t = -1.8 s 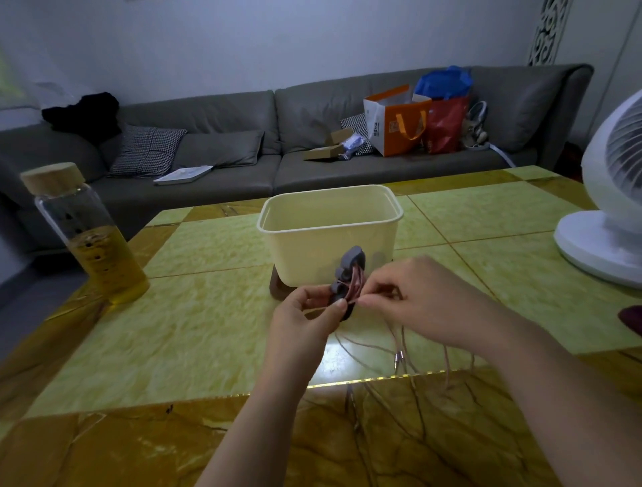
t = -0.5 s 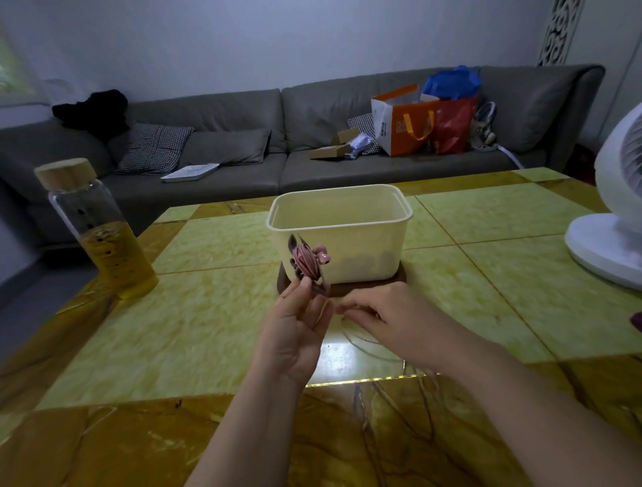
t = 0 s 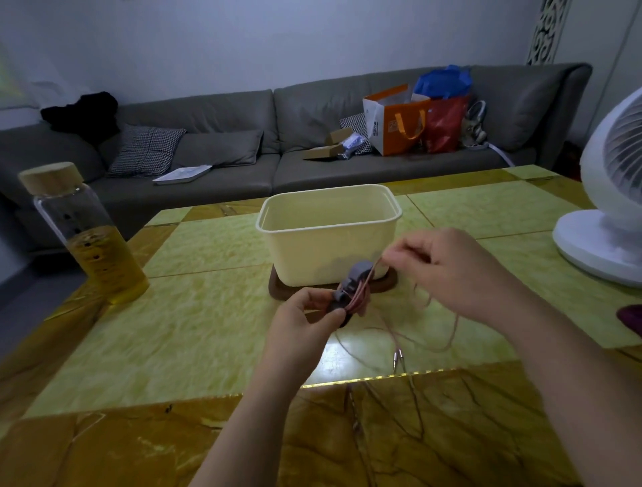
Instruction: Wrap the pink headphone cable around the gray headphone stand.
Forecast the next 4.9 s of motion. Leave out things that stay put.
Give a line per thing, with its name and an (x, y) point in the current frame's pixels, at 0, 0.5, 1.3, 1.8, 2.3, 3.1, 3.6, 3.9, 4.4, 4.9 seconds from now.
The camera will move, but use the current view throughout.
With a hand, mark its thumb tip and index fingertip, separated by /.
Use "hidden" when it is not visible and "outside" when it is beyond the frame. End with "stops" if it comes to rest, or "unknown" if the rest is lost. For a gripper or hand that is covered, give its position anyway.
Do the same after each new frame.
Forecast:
gray headphone cable holder: (352, 289) (387, 289) (309, 270) (367, 299) (365, 312) (335, 316) (345, 301) (352, 295) (293, 262) (329, 278)
pink headphone cable: (363, 289) (391, 296) (316, 273) (374, 300) (372, 313) (346, 317) (352, 300) (357, 297) (300, 265) (337, 281)
left hand: (342, 310)/(341, 297) (378, 315)/(382, 299) (315, 287)/(316, 276) (355, 318)/(356, 306) (347, 327)/(359, 316) (310, 317)/(340, 316) (322, 313)/(345, 300) (333, 311)/(356, 298) (306, 284)/(316, 275) (327, 302)/(326, 290)
right hand: (381, 252)/(378, 267) (397, 251)/(391, 260) (341, 297)/(334, 305) (383, 282)/(394, 282) (395, 265)/(401, 259) (419, 232)/(424, 252) (418, 241)/(418, 255) (407, 250)/(405, 265) (312, 308)/(335, 332) (336, 284)/(338, 298)

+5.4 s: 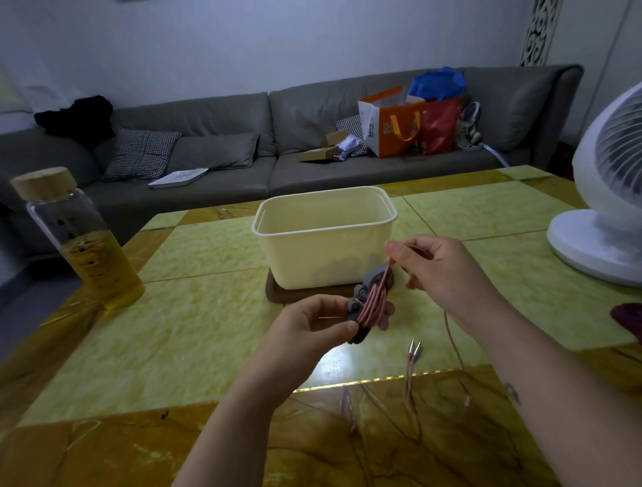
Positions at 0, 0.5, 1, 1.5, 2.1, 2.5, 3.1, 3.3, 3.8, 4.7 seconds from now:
gray headphone cable holder: (369, 302) (367, 285) (373, 320) (361, 305) (325, 268) (307, 275) (341, 287) (362, 289) (356, 278) (336, 318)
pink headphone cable: (376, 303) (371, 293) (379, 324) (368, 305) (330, 273) (312, 274) (349, 290) (368, 291) (355, 284) (329, 322)
left hand: (354, 327)/(357, 312) (364, 317)/(371, 298) (356, 339)/(364, 332) (348, 321)/(349, 310) (326, 297)/(332, 281) (310, 293)/(311, 284) (338, 306)/(334, 296) (350, 312)/(352, 295) (334, 290)/(345, 271) (331, 291)/(346, 299)
right hand: (386, 239)/(386, 261) (338, 295)/(335, 292) (387, 236)/(381, 256) (393, 242)/(389, 261) (328, 282)/(330, 319) (318, 316)/(331, 332) (343, 280)/(349, 295) (372, 255)/(380, 267) (394, 265)/(385, 269) (351, 324)/(356, 325)

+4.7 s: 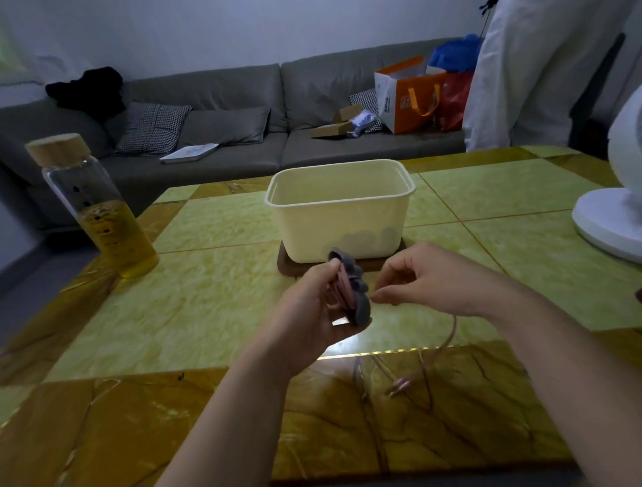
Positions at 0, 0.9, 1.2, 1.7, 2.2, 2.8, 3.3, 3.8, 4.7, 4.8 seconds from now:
gray headphone cable holder: (351, 287) (326, 279) (324, 273) (346, 278) (356, 282) (353, 285) (328, 270) (337, 268) (367, 301) (358, 298)
pink headphone cable: (344, 291) (330, 282) (317, 276) (344, 278) (345, 270) (354, 289) (322, 268) (330, 266) (362, 294) (354, 292)
left hand: (347, 261)/(362, 268) (317, 260)/(336, 260) (309, 250)/(330, 255) (354, 270)/(358, 260) (365, 279)/(374, 259) (369, 300)/(357, 256) (335, 263)/(331, 251) (336, 253)/(350, 241) (374, 304)/(386, 277) (366, 303)/(380, 286)
right hand: (365, 295)/(371, 295) (336, 282)/(326, 274) (338, 280)/(331, 274) (351, 291)/(362, 279) (373, 267)/(391, 261) (358, 273)/(354, 273) (341, 284)/(330, 274) (352, 274)/(345, 269) (366, 279)/(372, 279) (356, 283)/(355, 285)

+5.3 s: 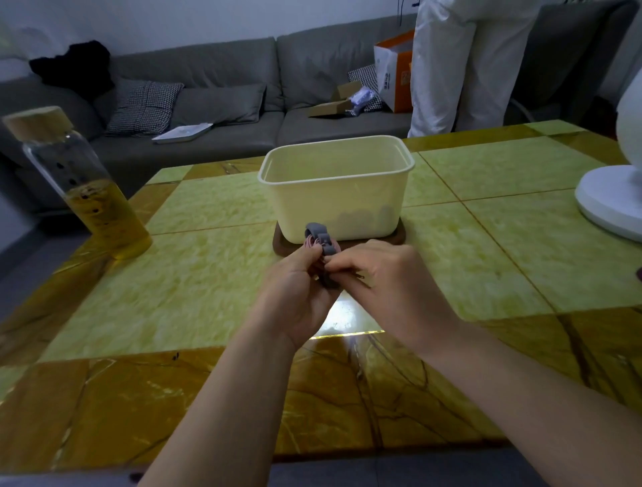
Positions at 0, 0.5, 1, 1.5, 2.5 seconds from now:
gray headphone cable holder: (321, 251) (348, 250) (353, 259) (352, 264) (337, 216)
pink headphone cable: (315, 247) (337, 242) (349, 247) (343, 258) (336, 212)
left hand: (327, 244)/(333, 232) (347, 242)/(365, 230) (371, 251)/(378, 252) (370, 273)/(372, 267) (343, 232)/(332, 202)
right hand: (332, 271)/(322, 262) (361, 253)/(370, 239) (381, 254)/(375, 235) (365, 256)/(359, 235) (344, 227)/(340, 196)

